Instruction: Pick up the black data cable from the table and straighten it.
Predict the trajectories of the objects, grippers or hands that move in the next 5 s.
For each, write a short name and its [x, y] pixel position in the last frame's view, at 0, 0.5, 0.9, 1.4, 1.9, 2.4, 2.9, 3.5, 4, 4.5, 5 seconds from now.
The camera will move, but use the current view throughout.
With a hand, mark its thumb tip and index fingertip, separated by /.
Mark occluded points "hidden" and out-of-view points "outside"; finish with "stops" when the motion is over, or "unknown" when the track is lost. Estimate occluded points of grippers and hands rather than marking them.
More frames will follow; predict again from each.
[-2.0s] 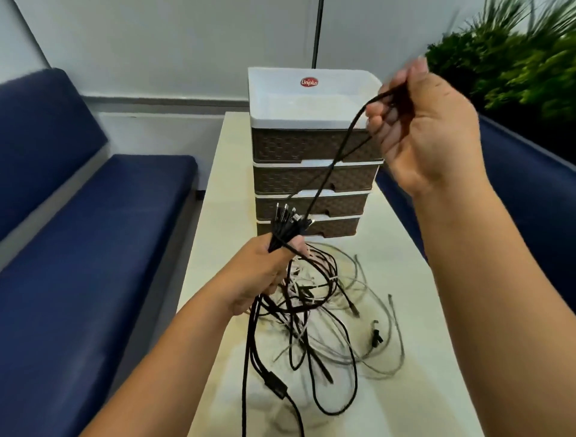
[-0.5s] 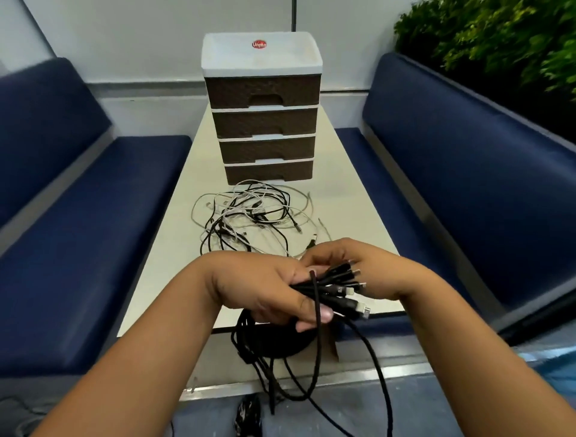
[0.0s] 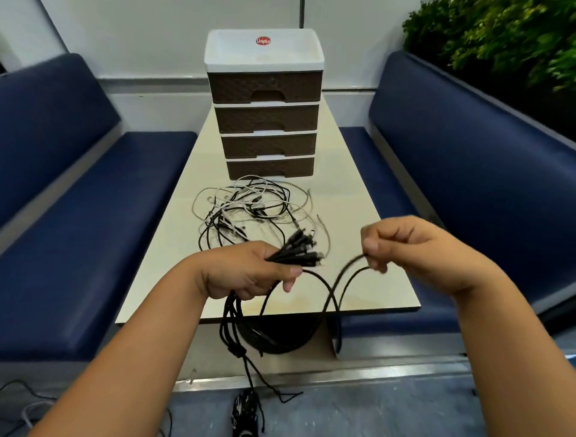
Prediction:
bundle of black cables: [236, 297] [234, 256] [244, 242] [246, 218] [211, 217] [191, 209] [177, 202] [196, 190] [175, 160] [158, 149] [180, 189]
black data cable: [347, 268] [329, 358] [294, 342] hidden hidden hidden hidden hidden hidden hidden hidden
black data cable: [280, 267] [280, 267] [280, 267] [264, 271] [248, 275] [232, 280] [262, 136] [241, 147] [221, 176] [209, 228] [272, 96]
left hand: [301, 273]/[287, 289] [264, 182]/[278, 204] [235, 156]/[242, 182] [227, 142]/[238, 155] [187, 146]/[187, 164] [173, 145]/[178, 161] [184, 142]/[182, 156] [222, 130]/[224, 149] [202, 103]/[194, 114] [179, 88]/[176, 103] [191, 111]/[223, 145]
right hand: [365, 243]/[375, 265] [329, 348]/[344, 355] [306, 334]/[310, 343] [248, 257]/[252, 273] [234, 251]/[230, 262] [221, 257]/[229, 273] [252, 119]/[247, 143] [208, 111]/[198, 140] [232, 153]/[226, 141] [213, 173]/[205, 168] [240, 68]/[227, 74]

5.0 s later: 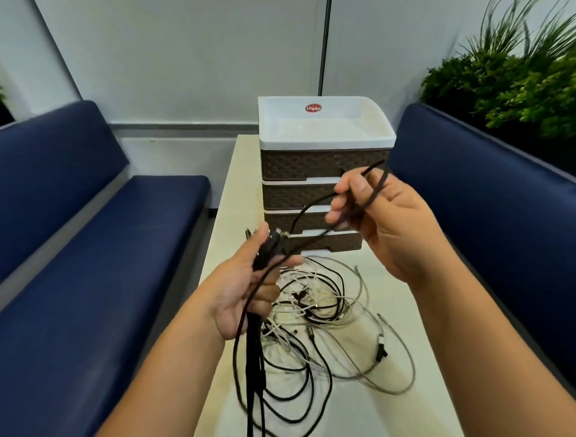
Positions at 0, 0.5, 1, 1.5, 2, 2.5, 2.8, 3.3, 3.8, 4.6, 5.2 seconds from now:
bundle of black cables: [254, 333] [278, 312] [284, 313] [285, 337] outside outside outside outside [247, 374] [254, 336] [263, 324]
black data cable: [369, 198] [317, 356] [328, 378] outside outside hidden hidden hidden hidden hidden hidden
black data cable: hidden hidden hidden hidden hidden hidden hidden [318, 410] [278, 374] [325, 173] [275, 291]
left hand: [270, 222]/[304, 260] [273, 229]/[283, 237] [275, 220]/[282, 251] [263, 240]/[275, 276] [334, 308]/[317, 374] [574, 421]/outside [477, 352]/outside [306, 297]/[282, 370] [234, 264]/[206, 307] [255, 225]/[283, 256] [289, 241]/[283, 252]
right hand: [352, 180]/[336, 189] [330, 340]/[309, 333] [347, 363]/[326, 369] [328, 387]/[344, 399] outside outside outside [325, 427]/outside [275, 402]/[266, 392] [339, 178]/[316, 192] [287, 273]/[293, 263]

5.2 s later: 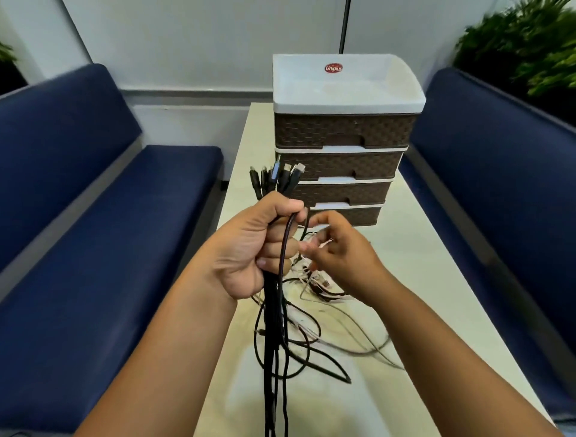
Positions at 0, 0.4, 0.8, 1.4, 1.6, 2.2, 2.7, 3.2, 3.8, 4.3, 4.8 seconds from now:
bundle of black cables: [273, 293] [267, 284] [285, 294] [290, 307] [294, 317] outside outside outside [320, 375] [270, 338] [252, 317]
black data cable: [286, 261] [330, 159] [512, 154] [459, 284] [474, 310] outside outside outside hidden hidden hidden
left hand: [303, 208]/[296, 220] [280, 166]/[295, 198] [295, 203]/[317, 226] [286, 225]/[288, 235] [287, 228]/[289, 243] [428, 315]/[439, 358] [535, 403]/outside outside [310, 249]/[277, 316] [259, 234]/[231, 271] [251, 228]/[223, 255]
right hand: [299, 244]/[305, 234] [317, 176]/[317, 197] [354, 107]/[337, 136] [385, 288]/[366, 285] [395, 296]/[380, 293] [515, 297]/[441, 304] outside [539, 395]/[532, 351] outside [315, 311]/[310, 320] [315, 304]/[311, 309]

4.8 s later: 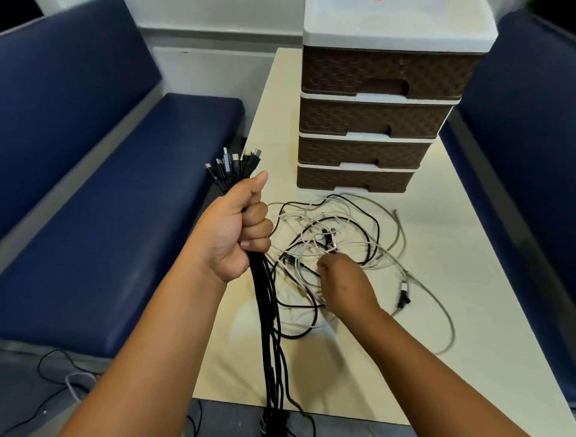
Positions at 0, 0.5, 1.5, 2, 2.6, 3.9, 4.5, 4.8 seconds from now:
bundle of black cables: [261, 275] [257, 271] [265, 256] [299, 271] [308, 260] [335, 278] [322, 280] [293, 255]
black cable with silver USB plug: [306, 332] [296, 304] outside outside [382, 255] [353, 317] [338, 335] [319, 382]
left hand: [266, 178]/[234, 206] [264, 177]/[231, 203] [283, 156]/[257, 182] [346, 166]/[361, 207] [328, 172]/[328, 186] [330, 155]/[335, 198] [330, 176]/[334, 206] [283, 147]/[293, 186]
right hand: [328, 269]/[324, 273] [273, 339]/[281, 339] outside/[429, 7] [461, 14]/outside [422, 237]/[420, 227] [372, 225]/[360, 235] [338, 243]/[331, 268] [317, 303]/[290, 351]

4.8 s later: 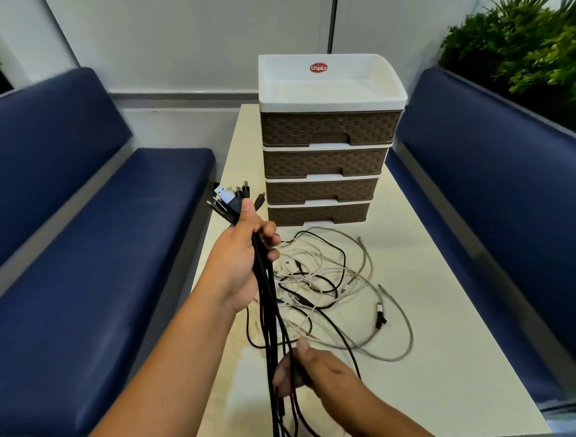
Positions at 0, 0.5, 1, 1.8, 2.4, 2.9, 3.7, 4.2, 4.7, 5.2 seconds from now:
bundle of black cables: [266, 288] [245, 295] [264, 287] [264, 302] outside outside [363, 378] [271, 308] [241, 269] [248, 270]
black cable with silver USB plug: [301, 405] [339, 405] [325, 401] [311, 398] [416, 329] outside hidden hidden hidden hidden
thin black data cable: [340, 251] [340, 251] [340, 251] [340, 251] [340, 251] [340, 251] [340, 251] [340, 251] [340, 251] [335, 95]
left hand: [249, 197]/[260, 229] [246, 202]/[234, 229] [290, 207]/[289, 223] [284, 211]/[275, 232] [427, 303]/[437, 341] [495, 306]/[468, 390] [368, 219]/[311, 290] [252, 187]/[236, 232] [231, 179]/[212, 205] [258, 179]/[267, 193]
right hand: [293, 331]/[274, 383] [308, 269]/[312, 286] [299, 213]/[290, 242] [349, 183]/[337, 195] [476, 318]/[460, 343] outside [337, 431]/outside [286, 341]/[267, 360] [261, 323]/[270, 334] [344, 91]/[328, 91]

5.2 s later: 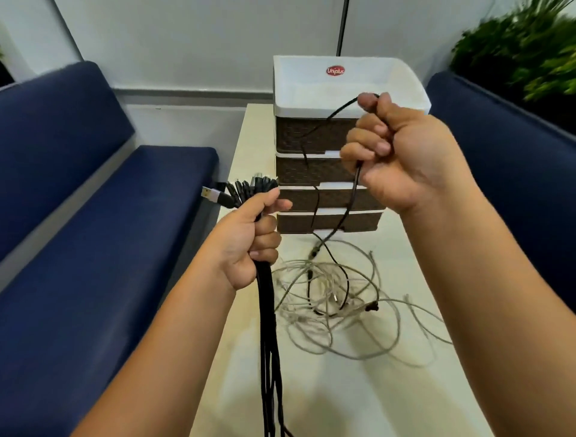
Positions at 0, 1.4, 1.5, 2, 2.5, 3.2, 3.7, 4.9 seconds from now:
bundle of black cables: [265, 288] [301, 310] [297, 317] [294, 316] [301, 338] outside outside outside
thin black data cable: [356, 101] [367, 314] [373, 318] [365, 327] [430, 224] [529, 310] outside outside
left hand: [277, 191]/[287, 206] [295, 206]/[299, 235] [295, 208]/[290, 235] [294, 212]/[270, 245] [303, 228]/[272, 257] [358, 282]/[331, 336] [390, 363]/[355, 427] [319, 320]/[279, 359]
right hand: [377, 100]/[361, 100] [382, 295]/[383, 321] [402, 269]/[404, 298] [341, 282]/[344, 276] [444, 138]/[431, 143] outside outside [343, 284]/[338, 283]

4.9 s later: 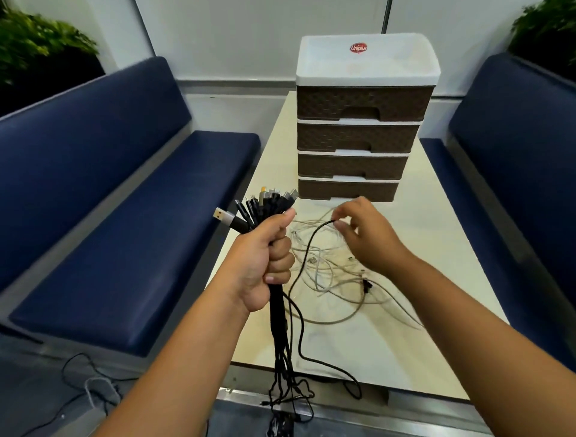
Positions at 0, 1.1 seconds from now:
bundle of black cables: [277, 306] [400, 377]
left hand: [295, 215]/[265, 240] [465, 234]/[391, 272]
right hand: [335, 220]/[332, 220] [331, 427]/[332, 387]

